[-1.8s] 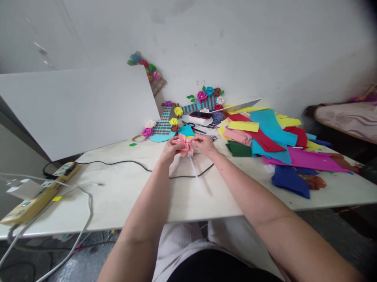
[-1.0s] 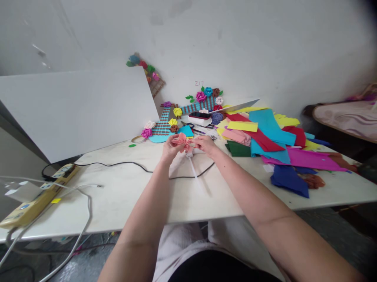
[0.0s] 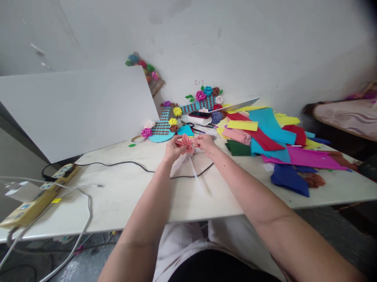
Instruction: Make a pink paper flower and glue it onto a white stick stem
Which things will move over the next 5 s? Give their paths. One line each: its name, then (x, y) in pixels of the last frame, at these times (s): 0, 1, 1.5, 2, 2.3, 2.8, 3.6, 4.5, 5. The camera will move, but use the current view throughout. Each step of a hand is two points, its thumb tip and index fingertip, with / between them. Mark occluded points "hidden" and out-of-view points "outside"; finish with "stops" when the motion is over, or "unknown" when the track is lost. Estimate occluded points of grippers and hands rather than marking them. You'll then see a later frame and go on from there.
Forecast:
right hand: (192, 141)/(194, 143) (191, 142)/(190, 145) (188, 143)/(185, 145) (189, 141)/(187, 144) (189, 142)/(187, 143) (189, 144)/(187, 147) (212, 141)/(209, 142) (215, 145)/(212, 145) (200, 135)/(200, 140)

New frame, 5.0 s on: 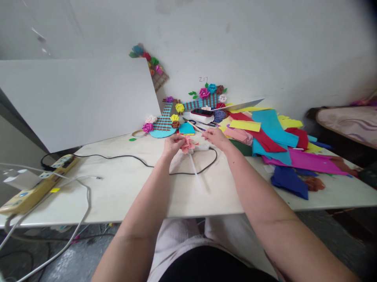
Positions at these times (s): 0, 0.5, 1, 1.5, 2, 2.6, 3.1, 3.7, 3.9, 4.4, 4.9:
thin white stick: (197, 128) (193, 135) (192, 139) (192, 139) (192, 140) (190, 141) stops
right hand: (202, 133)/(202, 138) (195, 139)/(191, 135) (194, 141)/(189, 139) (193, 141)/(189, 139) (193, 142)/(187, 139) (191, 143)/(186, 140) stops

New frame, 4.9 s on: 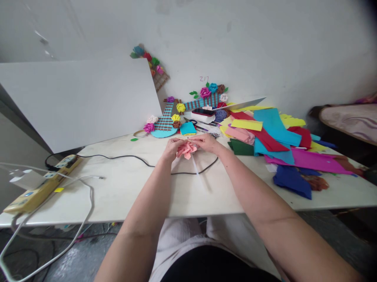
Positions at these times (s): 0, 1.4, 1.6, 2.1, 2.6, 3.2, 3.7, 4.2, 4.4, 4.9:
pink paper flower: (187, 149) (190, 150) (190, 149) (190, 149) (190, 148) (188, 145) (180, 140) (181, 139) (181, 140) (188, 145)
white hot glue gun: (193, 156) (193, 156) (193, 156) (193, 156) (193, 156) (193, 156) (192, 147) (195, 144) (194, 147) (196, 156)
thin white stick: (191, 140) (189, 140) (189, 140) (189, 140) (189, 140) (190, 135) (186, 129) (186, 129) (187, 129) (190, 135)
left hand: (189, 141)/(188, 146) (191, 142)/(191, 147) (191, 142)/(191, 147) (190, 142)/(191, 147) (191, 140)/(190, 147) (187, 136)/(185, 143) (176, 131)/(175, 138) (176, 131)/(175, 137) (178, 132)/(176, 138) (187, 136)/(185, 141)
right hand: (191, 142)/(187, 140) (190, 141)/(190, 144) (190, 140)/(190, 143) (190, 140)/(189, 142) (190, 141)/(189, 142) (194, 135)/(192, 136) (199, 149)/(195, 142) (200, 148)/(201, 144) (200, 150)/(198, 145) (196, 132)/(193, 132)

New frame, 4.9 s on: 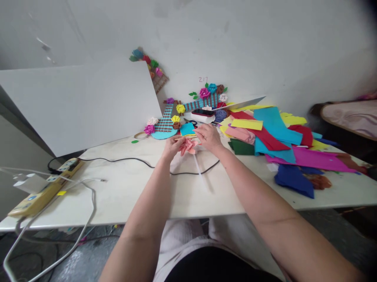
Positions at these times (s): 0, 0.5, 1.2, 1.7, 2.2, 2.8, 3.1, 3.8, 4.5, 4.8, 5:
pink paper flower: (188, 146) (192, 148) (191, 150) (190, 150) (190, 150) (182, 143) (182, 142) (180, 141) (184, 145) stops
white hot glue gun: (194, 153) (194, 153) (194, 153) (194, 153) (194, 153) (193, 147) (194, 147) (211, 134) (204, 130) stops
thin white stick: (190, 136) (190, 139) (190, 140) (189, 141) (189, 141) (188, 133) (186, 131) (187, 128) (186, 136) stops
left hand: (187, 137)/(186, 142) (192, 141)/(190, 145) (191, 141)/(189, 147) (190, 140)/(188, 147) (191, 142)/(188, 147) (179, 134)/(177, 140) (178, 133)/(176, 138) (176, 133)/(174, 139) (184, 136)/(182, 139) stops
right hand: (196, 133)/(193, 133) (192, 140)/(191, 142) (192, 142)/(190, 143) (192, 143)/(189, 144) (192, 144)/(189, 144) (199, 146)/(198, 144) (201, 151)/(199, 143) (215, 140)/(215, 139) (210, 140)/(210, 140) stops

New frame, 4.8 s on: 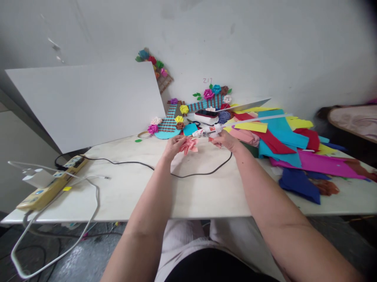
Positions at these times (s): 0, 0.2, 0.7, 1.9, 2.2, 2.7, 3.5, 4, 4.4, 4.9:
pink paper flower: (189, 146) (190, 146) (190, 146) (189, 146) (189, 146) (186, 144) (183, 140) (187, 145) (190, 147) (191, 149)
white hot glue gun: (209, 132) (208, 132) (207, 132) (207, 132) (207, 132) (210, 129) (194, 147) (194, 155) stops
thin white stick: (189, 137) (189, 137) (189, 138) (189, 137) (189, 137) (191, 135) (189, 127) (192, 135) (192, 137) (193, 142)
left hand: (188, 136)/(187, 140) (189, 137)/(187, 140) (189, 137)/(187, 139) (189, 136)/(188, 140) (188, 136)/(187, 140) (184, 134)/(182, 138) (179, 131)/(177, 137) (185, 136)/(182, 140) (188, 140)/(187, 141) (190, 144)/(189, 145)
right hand: (214, 142)/(213, 142) (214, 142)/(212, 142) (214, 143)/(212, 143) (213, 142)/(214, 143) (212, 142)/(214, 143) (214, 140)/(215, 140) (202, 150)/(197, 143) (201, 141)/(201, 140) (199, 137)/(197, 137) (196, 144)/(190, 142)

